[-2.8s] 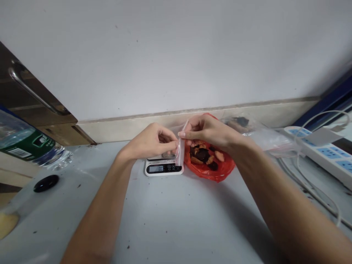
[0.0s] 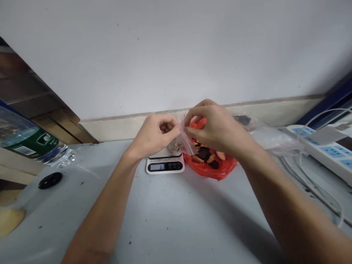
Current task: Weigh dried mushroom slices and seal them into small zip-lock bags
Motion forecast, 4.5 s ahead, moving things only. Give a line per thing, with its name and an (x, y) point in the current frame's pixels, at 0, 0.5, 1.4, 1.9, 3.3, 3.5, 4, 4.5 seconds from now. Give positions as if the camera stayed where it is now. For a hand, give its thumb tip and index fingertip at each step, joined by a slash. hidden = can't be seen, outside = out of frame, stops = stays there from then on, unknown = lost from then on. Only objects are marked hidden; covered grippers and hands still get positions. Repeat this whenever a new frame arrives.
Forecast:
small clear zip-lock bag: (178, 142) (183, 143) (197, 120) (225, 115) (123, 158) (123, 157) (124, 163) (130, 161)
left hand: (178, 131)/(176, 138) (182, 133)/(179, 141) (178, 110)/(173, 108) (202, 100)/(204, 102) (124, 160)/(117, 154) (122, 158)/(116, 152) (135, 157)/(141, 149) (144, 158)/(144, 143)
right hand: (186, 129)/(185, 129) (194, 134)/(187, 139) unknown

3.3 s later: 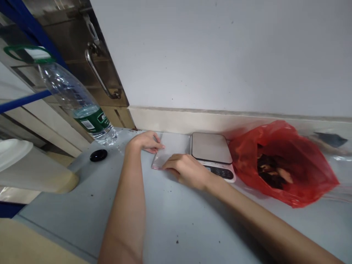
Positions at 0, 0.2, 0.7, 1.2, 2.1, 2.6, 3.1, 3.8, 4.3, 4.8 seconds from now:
small clear zip-lock bag: (171, 149) (170, 147) (169, 153) (173, 153) (208, 157) stops
small clear zip-lock bag: hidden hidden hidden hidden hidden outside (349, 149) (279, 115) (236, 133) (234, 145)
left hand: (166, 150)/(160, 143) (163, 148)/(159, 141) (176, 150)/(180, 143) (186, 154)/(182, 137) (273, 142)/(271, 152) (278, 153)/(278, 161) (280, 152)/(280, 161) (266, 90)/(252, 102) (215, 111)/(211, 112) (235, 132)/(221, 128)
right hand: (170, 169)/(157, 172) (171, 168)/(160, 169) (174, 168)/(170, 171) (201, 176)/(193, 181) unknown

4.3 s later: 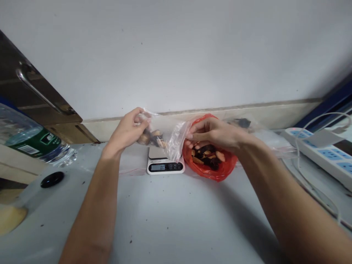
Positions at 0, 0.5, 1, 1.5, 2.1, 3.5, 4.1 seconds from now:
small clear zip-lock bag: (164, 135) (164, 145) (165, 148) (165, 148) (172, 143) (196, 104) (126, 156)
left hand: (152, 117)/(150, 119) (166, 133)/(159, 131) (175, 145)/(174, 152) (170, 147)/(172, 154) (170, 131)/(168, 138) (172, 101)/(166, 99) (119, 153)/(114, 156)
right hand: (179, 143)/(190, 144) (172, 144)/(183, 147) (167, 144)/(178, 149) (178, 142)/(182, 148) (179, 144)/(179, 145) (213, 113)/(216, 119) (129, 173)/(128, 178)

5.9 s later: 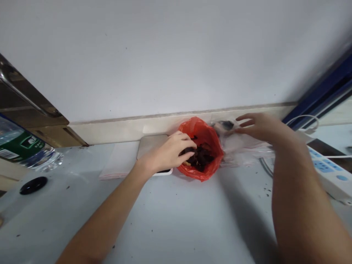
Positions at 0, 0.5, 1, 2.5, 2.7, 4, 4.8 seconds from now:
small clear zip-lock bag: (232, 133) (233, 133) (237, 121) (156, 151) (157, 148) (177, 125) (162, 113)
left hand: (192, 153)/(196, 153) (190, 151)/(194, 151) (180, 128)/(187, 129) (164, 149)/(163, 158) (161, 149)/(157, 158) (176, 112)/(170, 114) (149, 103)/(151, 104)
right hand: (234, 128)/(232, 124) (223, 131)/(234, 129) (236, 106)/(240, 110) (163, 147)/(175, 148) (170, 147)/(180, 148) (210, 143)/(215, 151) (184, 120)/(195, 120)

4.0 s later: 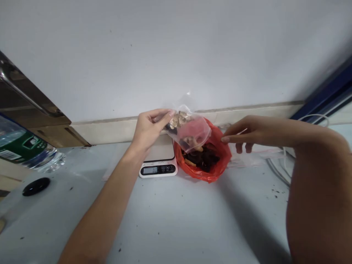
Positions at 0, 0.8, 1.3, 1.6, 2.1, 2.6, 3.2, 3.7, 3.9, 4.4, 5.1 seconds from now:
small clear zip-lock bag: (186, 125) (172, 113) (105, 135) (111, 160) (117, 164) (120, 163) (117, 160) stops
small clear zip-lock bag: (244, 137) (244, 137) (244, 137) (244, 137) (244, 137) (244, 137) (244, 137) (249, 121) (224, 137) (175, 134) (161, 152)
left hand: (183, 111)/(176, 113) (155, 102)/(156, 104) (103, 124)/(100, 127) (104, 153)/(97, 160) (129, 161)/(138, 149) (137, 161)/(140, 141) (186, 144)/(191, 145) (190, 134)/(194, 135) (182, 109)/(187, 116) (161, 120)/(155, 107) (174, 144)/(173, 149)
right hand: (218, 143)/(223, 151) (192, 120)/(202, 120) (128, 126)/(132, 127) (113, 179)/(114, 183) (119, 183)/(114, 183) (137, 186)/(124, 181) (231, 130)/(228, 123) (253, 105)/(250, 103) (218, 114)/(215, 111) (187, 136)/(204, 139) (172, 145)/(177, 143)

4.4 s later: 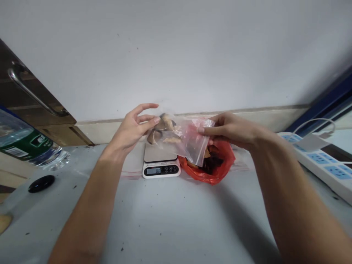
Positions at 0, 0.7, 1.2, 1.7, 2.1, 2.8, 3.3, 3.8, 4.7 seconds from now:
small clear zip-lock bag: (179, 135) (164, 153) (168, 158) (164, 160) (169, 149) (169, 158) (177, 123) (199, 123) (167, 134)
left hand: (165, 121)/(159, 108) (178, 145)/(177, 150) (178, 146)/(178, 151) (172, 148)/(172, 156) (164, 142)/(163, 149) (169, 145)/(169, 151) (156, 115)/(155, 110) (184, 116)/(179, 114) (155, 114)/(149, 125)
right hand: (191, 137)/(208, 140) (176, 146)/(181, 144) (173, 148)/(178, 140) (179, 145)/(183, 139) (186, 136)/(190, 136) (185, 147)/(176, 149) (179, 141)/(179, 107) (233, 136)/(237, 141) (180, 128)/(192, 130)

